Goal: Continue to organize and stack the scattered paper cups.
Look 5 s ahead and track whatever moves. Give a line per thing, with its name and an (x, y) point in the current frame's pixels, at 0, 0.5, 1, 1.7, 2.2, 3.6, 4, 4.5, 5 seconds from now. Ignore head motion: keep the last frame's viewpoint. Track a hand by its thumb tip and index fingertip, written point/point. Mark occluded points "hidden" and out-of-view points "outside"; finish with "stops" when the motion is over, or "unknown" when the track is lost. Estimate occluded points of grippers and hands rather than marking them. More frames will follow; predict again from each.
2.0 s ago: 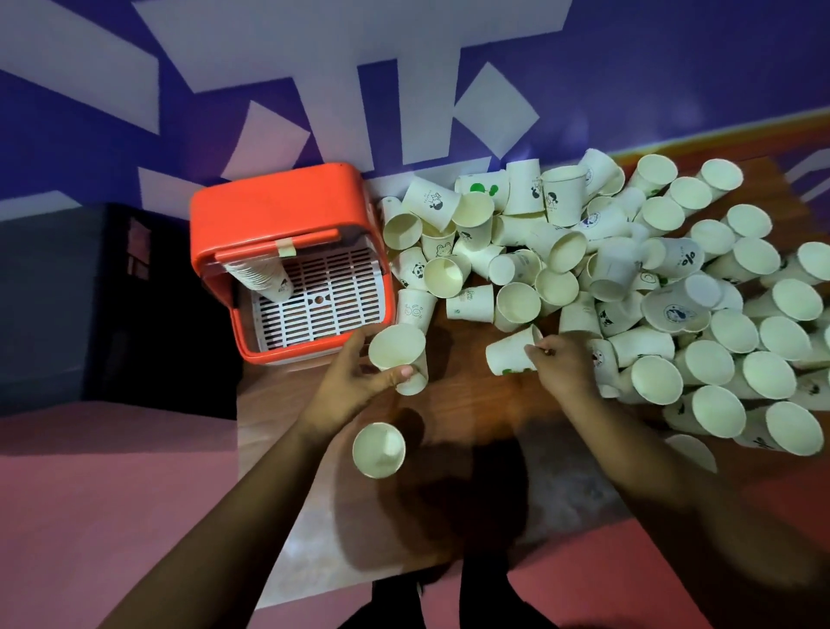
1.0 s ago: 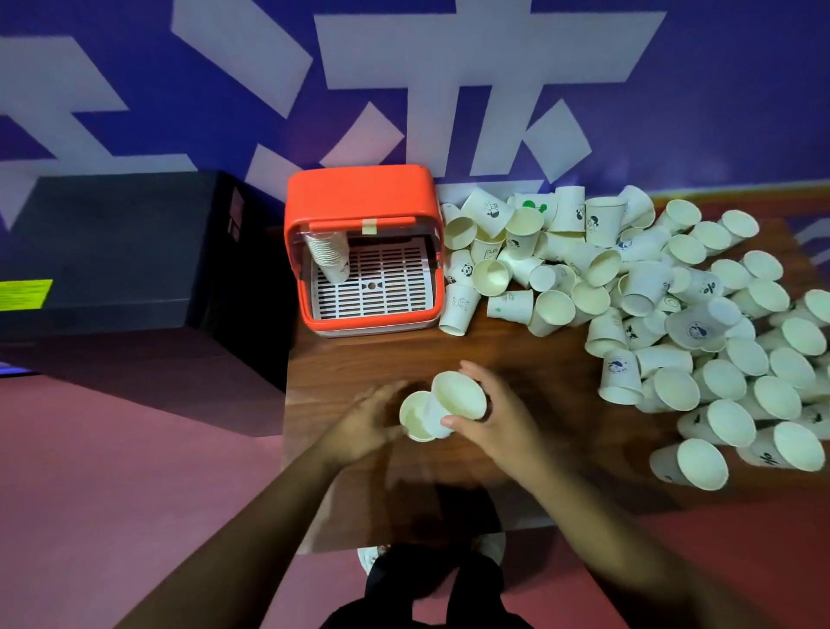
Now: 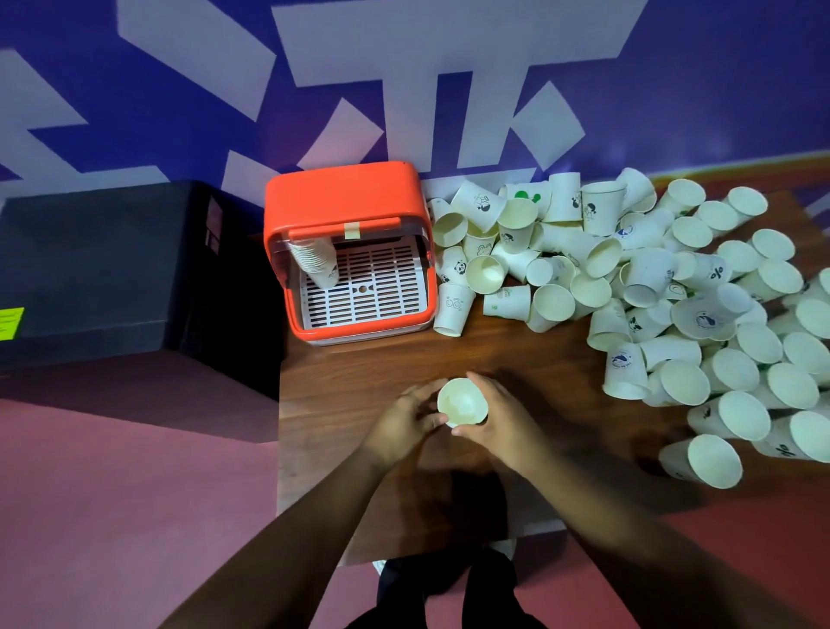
stack of white paper cups: (460, 405) (482, 400) stops
white paper cup: (453, 309) (453, 309) (457, 330) (447, 335) (440, 350) hidden hidden hidden hidden
white paper cup: (550, 307) (550, 307) (546, 312) (512, 354) (478, 398) hidden hidden hidden hidden
white paper cup with green print: (507, 302) (507, 302) (507, 302) (507, 302) (507, 302) (516, 331) (515, 332) (523, 328) (516, 365)
white paper cup with black print: (485, 274) (485, 274) (485, 274) (485, 274) (485, 274) (485, 274) (504, 289) (486, 290) (444, 306)
left hand: (444, 420)/(450, 383) (450, 338)/(447, 320) (454, 305)/(458, 291) (443, 325)/(434, 331) (444, 353)/(426, 329) (485, 304)/(472, 298) (516, 291)/(508, 287) (491, 290)/(488, 286) (447, 302)/(420, 293)
right hand: (451, 431)/(470, 373) (525, 344)/(543, 324) (547, 327)/(551, 327) (522, 363)/(532, 362) (465, 430)/(482, 370) (527, 341)/(532, 348) (522, 349)/(528, 362) (523, 344)/(527, 349) (497, 388)/(510, 342)

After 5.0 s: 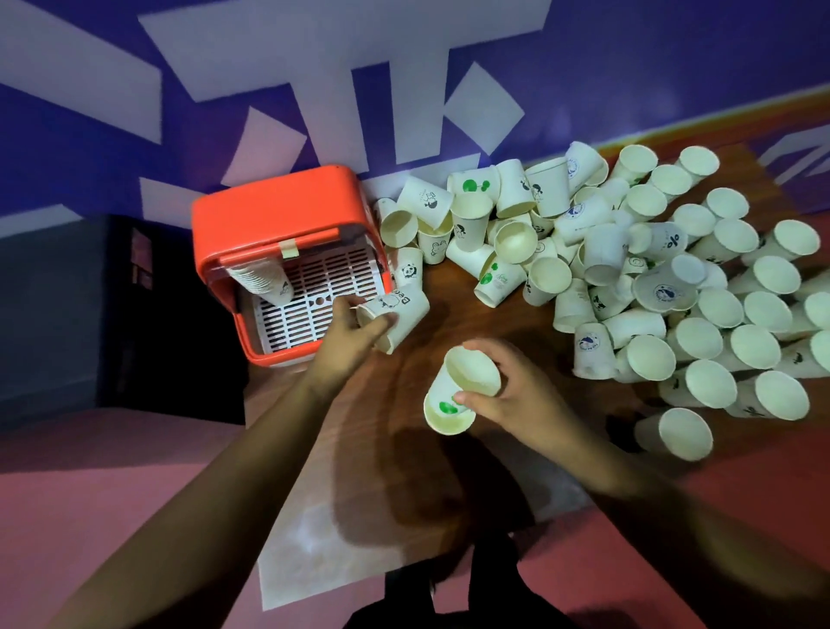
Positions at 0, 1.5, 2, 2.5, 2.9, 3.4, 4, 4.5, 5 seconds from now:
white paper cup: (676, 433) (677, 434) (694, 424) (701, 412) (646, 403) (563, 417) hidden hidden hidden
white paper cup with yellow print: (645, 359) (645, 359) (647, 361) (633, 354) (576, 306) (534, 328) (591, 410) hidden hidden
white paper cup: (700, 385) (700, 385) (700, 385) (700, 385) (700, 385) (700, 385) (700, 385) (703, 384) (683, 384)
left hand: (397, 314)/(370, 305) (607, 439)/(585, 374) (632, 376)/(648, 355) (631, 356)/(629, 348) (569, 309)/(556, 311) (548, 343)/(519, 294) (606, 455)/(610, 384) (572, 457)/(575, 381) (674, 344)/(667, 318)
right hand: (455, 400)/(464, 348) (664, 454)/(692, 441) (692, 448)/(699, 449) (701, 434)/(707, 435) (643, 423)/(648, 426) (545, 443)/(578, 374) (664, 439)/(679, 411) (679, 428)/(689, 405) (709, 414)/(705, 414)

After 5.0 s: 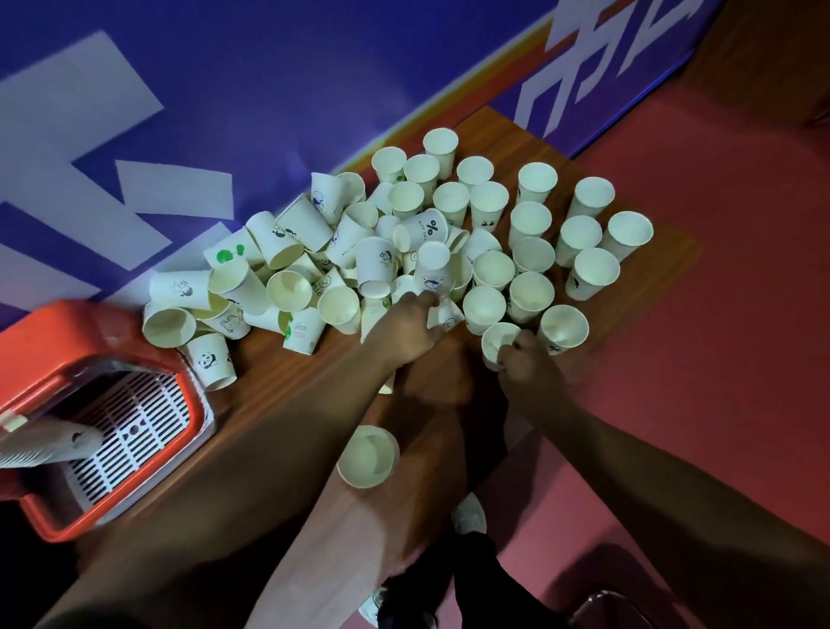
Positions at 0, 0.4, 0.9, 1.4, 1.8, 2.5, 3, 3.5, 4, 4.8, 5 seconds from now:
white paper cup: (501, 346) (509, 362) (504, 371) (375, 419) (367, 450) hidden hidden hidden hidden hidden hidden
white paper cup: (484, 309) (483, 308) (425, 308) (277, 368) (259, 419) (360, 452) hidden hidden hidden hidden hidden
white paper cup with blue logo: (366, 376) (366, 376) (366, 376) (366, 376) (366, 376) (366, 376) (366, 376) (361, 366) (284, 331) (228, 375) (227, 377)
white paper cup with dark print: (375, 266) (375, 266) (375, 266) (375, 266) (375, 266) (375, 266) (375, 266) (375, 266) (375, 266) (351, 282) (358, 337)
left hand: (442, 331)/(434, 307) (481, 331)/(478, 320) (422, 310)/(413, 318) (257, 377)/(257, 387) (241, 428)/(212, 395) (361, 492)/(351, 428) (332, 395)/(326, 389) (358, 366)/(358, 366) (304, 348)/(278, 313) (229, 381)/(215, 356) (217, 385)/(211, 356)
right hand: (511, 373)/(511, 373) (524, 382)/(527, 380) (501, 374)/(509, 364) (346, 450)/(353, 415) (343, 507)/(341, 423) (375, 461)/(370, 427) (389, 375)/(392, 367) (377, 334)/(369, 352) (341, 288)/(357, 294) (338, 292)/(366, 250) (350, 356)/(351, 289)

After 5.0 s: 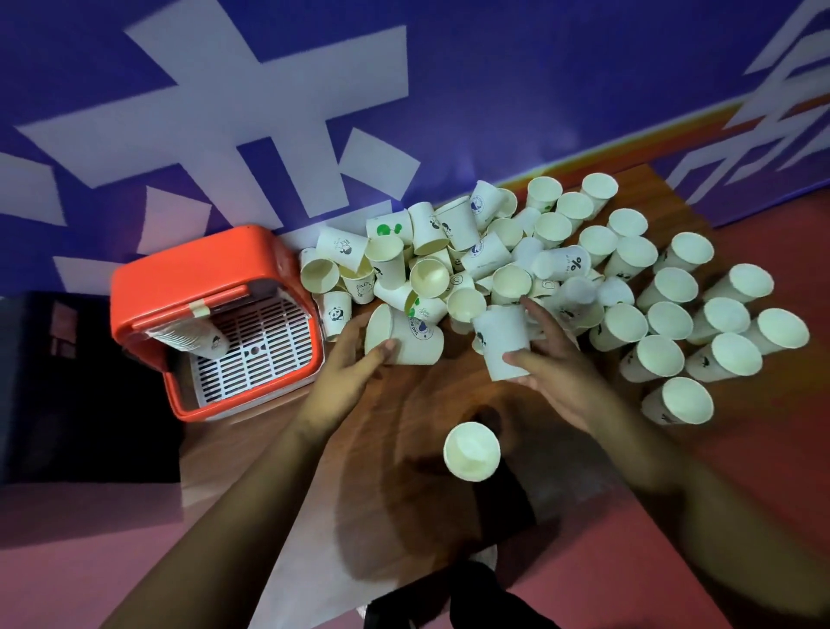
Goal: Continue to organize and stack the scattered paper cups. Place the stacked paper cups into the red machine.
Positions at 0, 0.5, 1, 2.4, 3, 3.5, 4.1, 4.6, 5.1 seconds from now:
stack of white paper cups: (472, 451) (472, 451) (473, 451) (457, 393) (472, 374) (502, 366) (487, 366) (393, 391) (259, 368)
white paper cup with blue logo: (405, 336) (401, 374) (432, 411) hidden hidden hidden hidden hidden hidden
white paper cup with dark print: (503, 341) (472, 428) (476, 446) hidden hidden hidden hidden hidden hidden
white paper cup with blue print: (575, 297) (575, 297) (575, 297) (575, 297) (624, 260) (621, 268) hidden hidden hidden
white paper cup with black print: hidden hidden hidden hidden (580, 312) (580, 311) (549, 275) (408, 342) hidden
left hand: (396, 340)/(387, 313) (385, 376)/(382, 348) (427, 419)/(425, 379) (481, 384)/(463, 354) (500, 356)/(481, 332) (531, 350)/(513, 327) (516, 360)/(499, 319) (419, 405)/(395, 345) (260, 385)/(238, 350)
right hand: (503, 355)/(520, 297) (470, 473)/(489, 402) (484, 476)/(492, 424) (542, 337)/(547, 326) (585, 288)/(606, 270) (577, 332)/(580, 321) (577, 274)/(575, 273) (421, 345)/(417, 345) (269, 389)/(266, 356)

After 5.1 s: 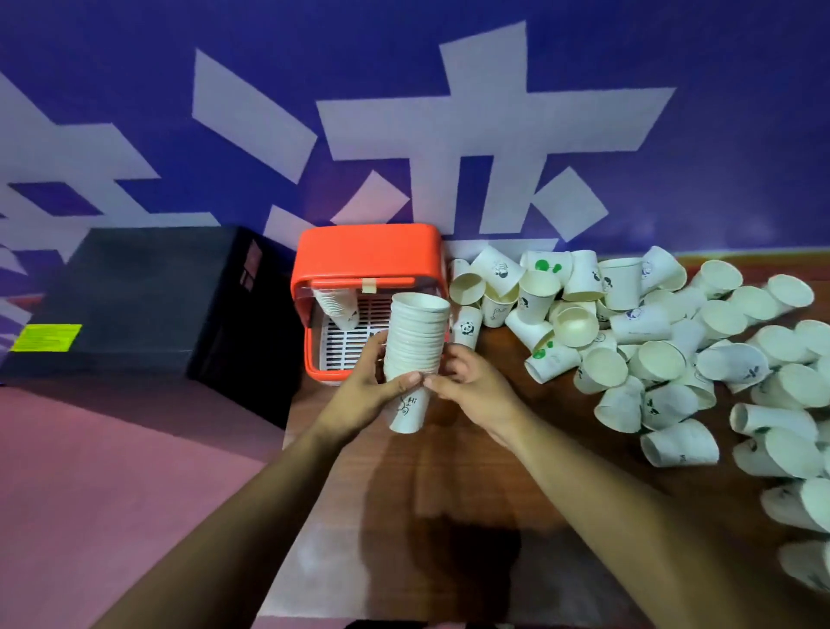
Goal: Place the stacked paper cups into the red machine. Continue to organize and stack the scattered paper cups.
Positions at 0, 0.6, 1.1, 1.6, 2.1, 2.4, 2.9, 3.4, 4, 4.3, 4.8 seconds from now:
stack of white paper cups: (414, 359) (373, 329) (381, 321) (381, 315) (378, 310) stops
white paper cup with green print: (551, 359) (551, 359) (551, 359) (551, 359) (551, 359) (551, 359) (551, 359) (551, 359) (550, 358) (541, 370) (508, 384)
left hand: (419, 378)/(404, 337) (357, 350)/(361, 320) (364, 340)/(362, 324) (365, 337)/(367, 313) (366, 337)/(360, 312) (367, 335)/(363, 308) (364, 361)/(369, 347) (534, 365)/(523, 350) (557, 371)/(532, 354) (552, 385)/(528, 367) (530, 400)/(503, 367)
right hand: (424, 384)/(428, 352) (377, 356)/(390, 316) (388, 343)/(398, 313) (387, 332)/(397, 309) (378, 319)/(389, 319) (382, 320)/(395, 317) (418, 358)/(428, 338) (624, 407)/(642, 392) (650, 409)/(651, 388) (657, 415)/(666, 393) (669, 409)/(688, 381)

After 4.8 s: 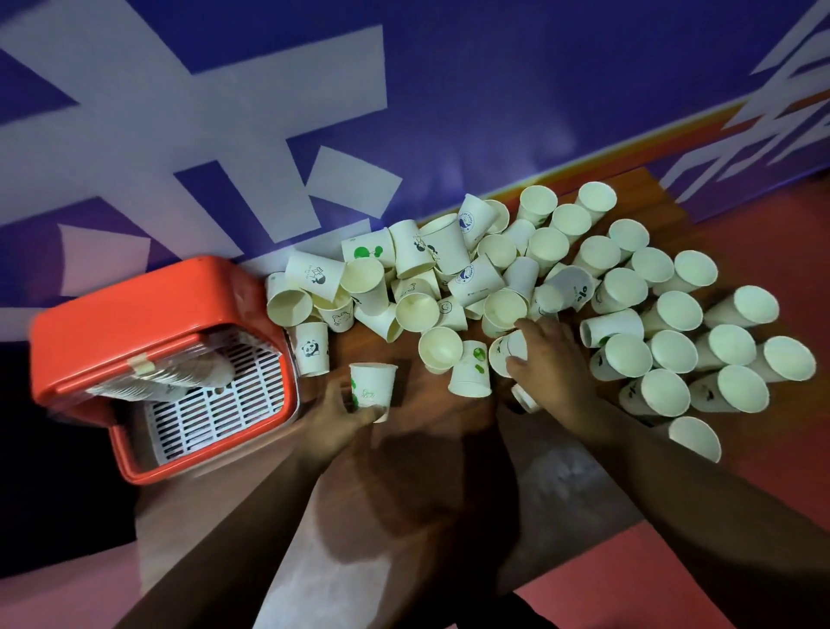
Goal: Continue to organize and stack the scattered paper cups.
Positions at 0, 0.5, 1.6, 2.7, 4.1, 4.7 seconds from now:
white paper cup with green print: (372, 389) (398, 435) (433, 450) stops
white paper cup with black print: (510, 353) (484, 399) (406, 428) (431, 438) hidden hidden
white paper cup with line drawing: (545, 381) (545, 381) (545, 381) (517, 380) hidden hidden
white paper cup: (440, 349) (440, 349) (440, 349) (440, 349) (431, 418) (438, 436)
white paper cup with green print: (471, 368) (471, 368) (471, 368) (471, 368) (478, 370) (473, 389)
left hand: (386, 409)/(356, 379) (402, 470)/(386, 415) (402, 443)/(390, 393) (418, 390)/(401, 355) (437, 449)/(425, 391) (445, 472)/(425, 398)
right hand: (515, 363)/(525, 328) (500, 405)/(512, 397) (460, 411)/(455, 416) (524, 387)/(532, 374) (472, 374)/(502, 371) (477, 406)/(495, 362)

